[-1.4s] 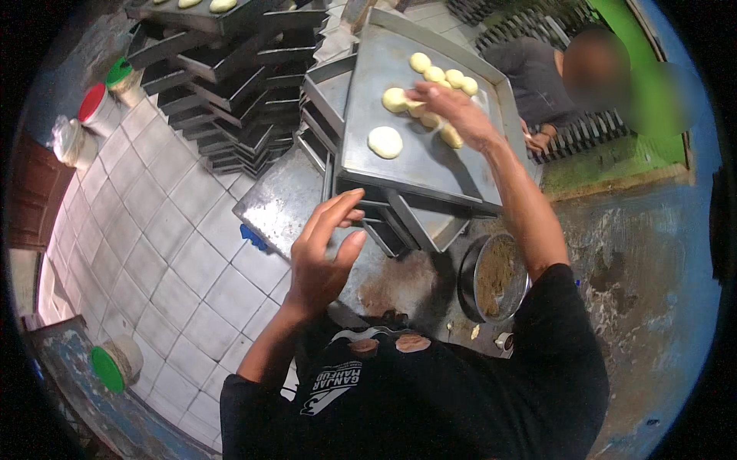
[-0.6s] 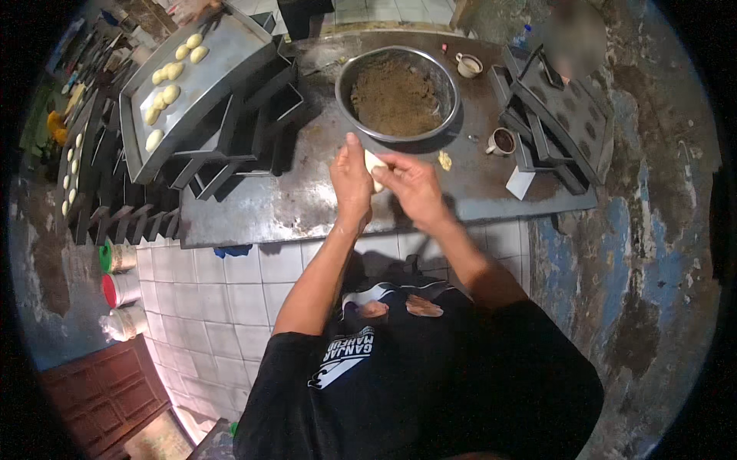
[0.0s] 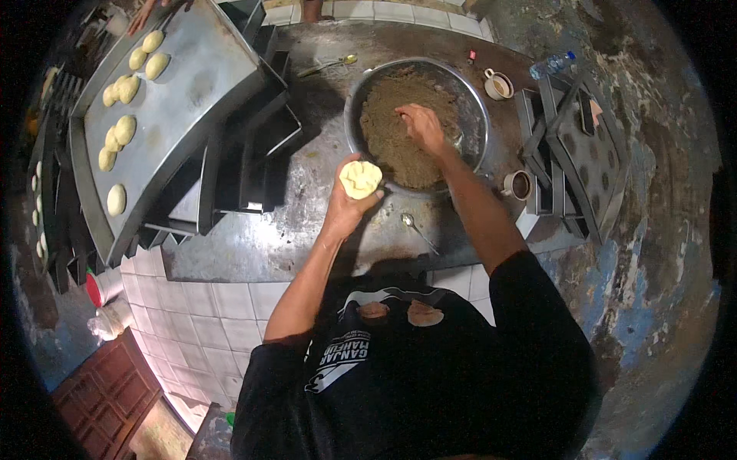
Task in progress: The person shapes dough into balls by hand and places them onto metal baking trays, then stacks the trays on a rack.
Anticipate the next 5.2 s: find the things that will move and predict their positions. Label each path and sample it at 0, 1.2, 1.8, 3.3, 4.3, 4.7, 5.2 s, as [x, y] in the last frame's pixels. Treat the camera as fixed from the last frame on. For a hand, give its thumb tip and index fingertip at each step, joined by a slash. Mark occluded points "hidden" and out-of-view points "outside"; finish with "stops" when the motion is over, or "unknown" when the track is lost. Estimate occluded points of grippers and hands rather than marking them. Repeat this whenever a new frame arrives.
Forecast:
pale yellow dough ball: [360, 178] [426, 197] [389, 259] [148, 150] stops
pale yellow dough ball: hidden hidden hidden hidden [395, 229] [351, 196] [364, 154]
left hand: [379, 192]/[364, 161] [454, 225]/[436, 192] [419, 276]/[398, 236] [78, 224]/[64, 209] [382, 238]/[372, 223] [372, 205]/[346, 168] [380, 162]/[363, 142]
right hand: [402, 118]/[397, 109] [454, 204]/[460, 179] [413, 274]/[400, 253] [133, 122]/[138, 96] [408, 234]/[410, 214] [388, 132]/[382, 121] [404, 142]/[394, 131]

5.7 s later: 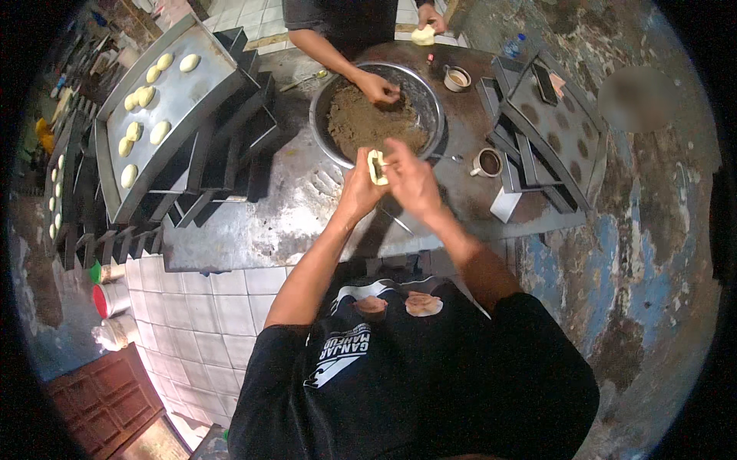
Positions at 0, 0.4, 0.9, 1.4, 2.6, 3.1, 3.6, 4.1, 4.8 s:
pale yellow dough ball: [378, 168] [388, 208] [317, 212] [197, 83] [196, 93] stops
pair of yellow dough balls: hidden hidden hidden [96, 124] [120, 129] [450, 206] [447, 222] stops
pale yellow dough ball: [134, 131] [134, 131] [134, 131] [134, 131] [134, 131] [134, 131] [134, 131] [136, 132] [322, 199]
left hand: [395, 178]/[379, 152] [405, 212]/[399, 194] [283, 203]/[310, 166] [149, 170]/[130, 156] [156, 206]/[141, 190] [255, 271]/[246, 252] [203, 219]/[185, 198] [141, 175]/[131, 165] [309, 172]/[321, 183]
right hand: [386, 168]/[390, 142] [410, 208]/[414, 181] [306, 226]/[315, 194] [197, 95]/[192, 74] [147, 81]/[163, 50] [446, 202]/[459, 195] [323, 184]/[326, 184] [134, 121]/[140, 113] [328, 197]/[329, 181]

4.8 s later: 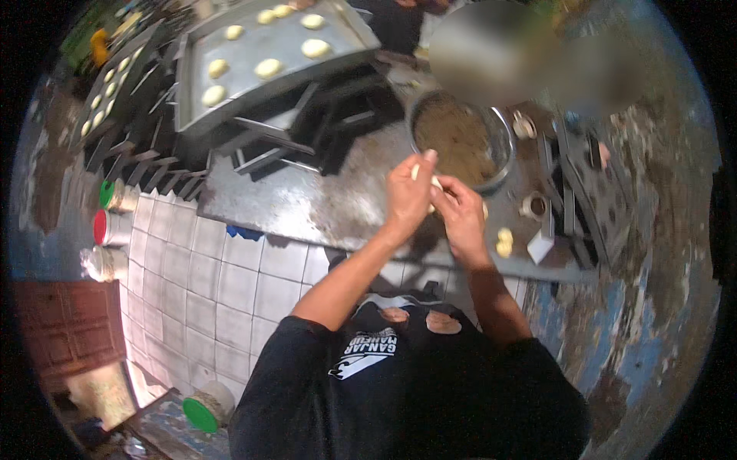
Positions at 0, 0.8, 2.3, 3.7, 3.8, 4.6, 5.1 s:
pale yellow dough ball: [425, 184] [403, 156] [401, 197] [273, 44] stops
pale yellow dough ball: [266, 16] [266, 16] [266, 16] [259, 21] [258, 22] [416, 189] [407, 139]
left hand: [425, 157]/[428, 170] [421, 166]/[415, 148] [396, 171]/[414, 170] [228, 102]/[220, 90] [223, 103]/[216, 92] [407, 197]/[402, 189] [423, 144]/[410, 122]
right hand: [435, 183]/[434, 171] [457, 141]/[454, 138] [418, 201]/[435, 171] [260, 22]/[268, 16] [256, 24]/[263, 17] [425, 192]/[428, 179] [446, 130]/[447, 127]

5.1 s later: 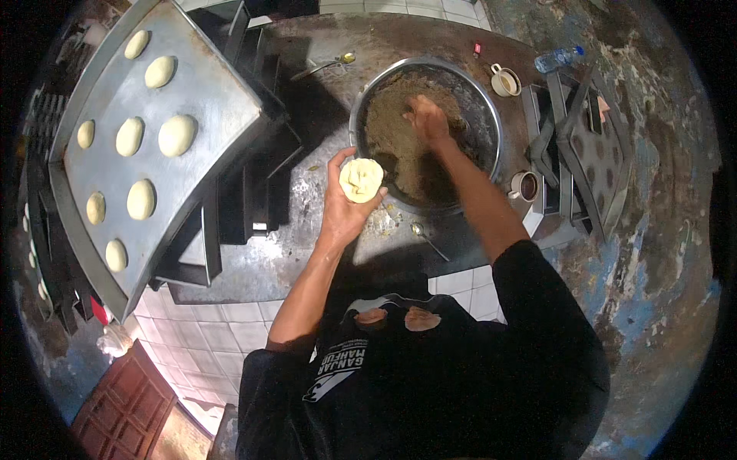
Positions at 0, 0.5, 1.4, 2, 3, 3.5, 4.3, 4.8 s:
pale yellow dough ball: [360, 179] [383, 159] [413, 276] [217, 289] [101, 146] stops
pale yellow dough ball: [96, 208] [96, 208] [96, 208] [96, 208] [96, 208] [243, 294] [368, 230] [365, 181]
left hand: [384, 186]/[359, 154] [400, 166]/[377, 145] [427, 286]/[422, 258] [164, 316]/[171, 270] [122, 340]/[97, 336] [200, 326]/[225, 319] [386, 248]/[379, 220] [386, 192]/[373, 171]
right hand: [408, 109]/[408, 102] [420, 152]/[414, 132] [430, 286]/[428, 250] [177, 326]/[181, 310] [72, 167]/[86, 152] [238, 352]/[222, 343] [404, 188]/[404, 176] [396, 174]/[395, 165]

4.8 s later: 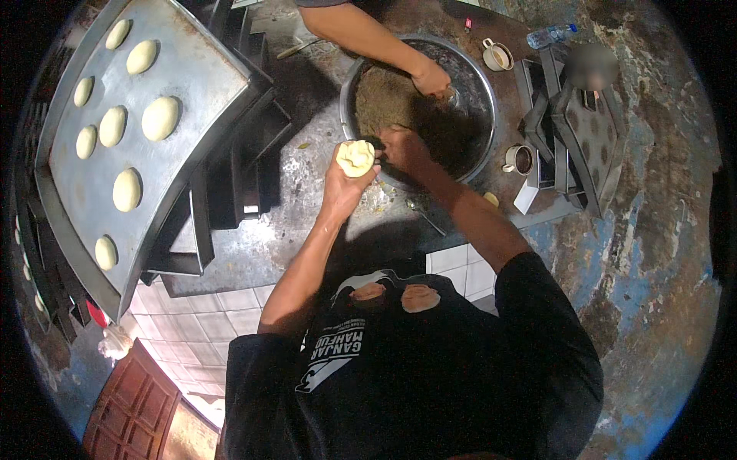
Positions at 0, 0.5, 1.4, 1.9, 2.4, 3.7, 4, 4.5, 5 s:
pale yellow dough ball: [356, 158] [395, 145] [376, 150] [393, 243] [306, 267] [77, 207] stops
left hand: [378, 167]/[363, 146] [404, 150]/[390, 134] [411, 169]/[396, 154] [431, 262]/[429, 236] [345, 330]/[343, 287] [114, 313]/[96, 295] [100, 291]/[96, 272] [96, 286]/[96, 272] [99, 277]/[105, 260]
right hand: [386, 150]/[384, 141] [409, 171]/[410, 146] [410, 169]/[411, 141] [425, 275]/[422, 249] [344, 338]/[327, 304] [41, 214]/[48, 171] unknown

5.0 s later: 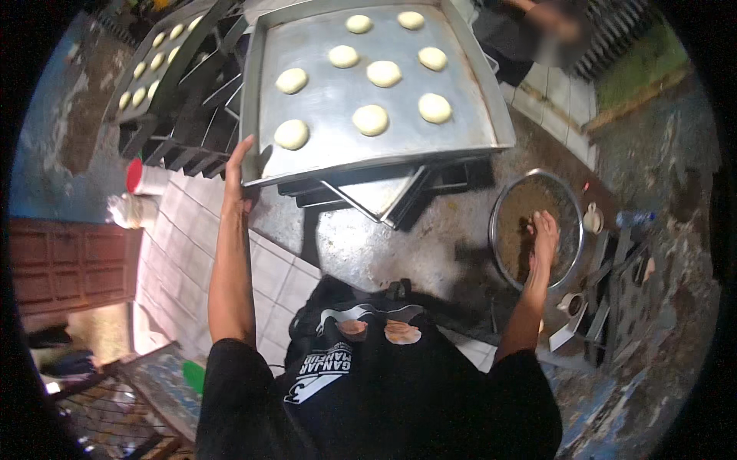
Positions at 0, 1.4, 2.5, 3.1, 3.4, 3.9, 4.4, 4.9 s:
pale yellow dough ball: [370, 120] [370, 120] [370, 120] [334, 110] [197, 123] [130, 82] [137, 79] [137, 79]
pale yellow dough ball: [434, 108] [434, 108] [434, 108] [419, 117] [233, 103] [127, 66] [134, 68] [134, 68]
pale yellow dough ball: [383, 72] [383, 72] [383, 72] [362, 57] [209, 67] [124, 67] stops
pale yellow dough ball: [343, 56] [343, 56] [343, 56] [324, 27] [199, 50] [125, 67] stops
pale yellow dough ball: [291, 80] [291, 80] [291, 80] [260, 42] [166, 83] [117, 90] stops
left hand: [246, 141]/[256, 139] [281, 118]/[277, 113] [287, 152]/[299, 145] [206, 137]/[218, 123] [123, 181]/[134, 165] [100, 136]/[108, 128] [100, 184]/[101, 174] [100, 258]/[96, 247]
right hand: [534, 215]/[541, 210] [370, 359]/[380, 352] [373, 337]/[374, 336] [389, 294]/[384, 294] [380, 300]/[382, 296] [346, 272]/[351, 273] [311, 280]/[322, 279] [326, 318]/[334, 309]

